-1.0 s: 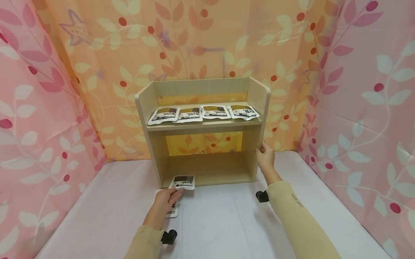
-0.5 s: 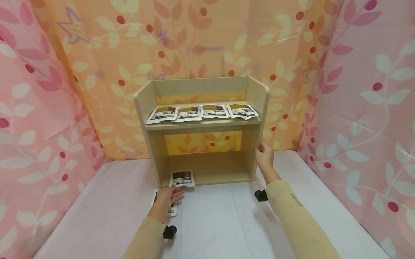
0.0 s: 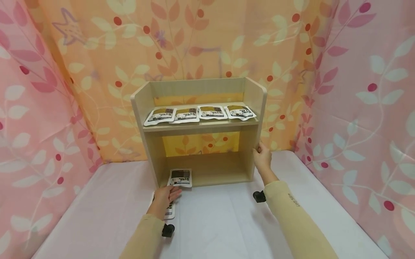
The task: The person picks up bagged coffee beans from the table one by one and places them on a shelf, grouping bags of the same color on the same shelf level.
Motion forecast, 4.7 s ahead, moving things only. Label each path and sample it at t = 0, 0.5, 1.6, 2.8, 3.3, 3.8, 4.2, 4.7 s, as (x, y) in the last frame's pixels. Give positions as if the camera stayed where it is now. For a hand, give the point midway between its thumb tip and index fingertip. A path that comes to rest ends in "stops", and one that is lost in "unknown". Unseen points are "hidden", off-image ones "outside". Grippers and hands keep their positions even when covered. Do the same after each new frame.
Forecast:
left hand: (169, 187) (172, 186) (155, 194) (145, 209) (149, 211) stops

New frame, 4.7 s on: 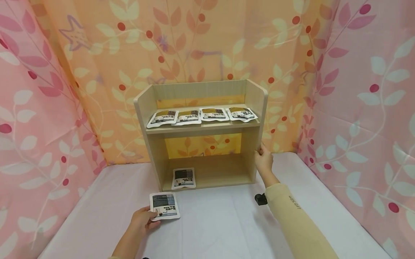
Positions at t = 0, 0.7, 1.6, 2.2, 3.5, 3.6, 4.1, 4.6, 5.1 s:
white coffee bag with dark label: (165, 206) (165, 203) (163, 200) (174, 195) (205, 189) (206, 190) (209, 187) (208, 184) (210, 179)
left hand: (152, 213) (153, 209) (150, 204) (161, 199) (194, 193) (195, 194) (203, 194) (203, 193) (206, 188)

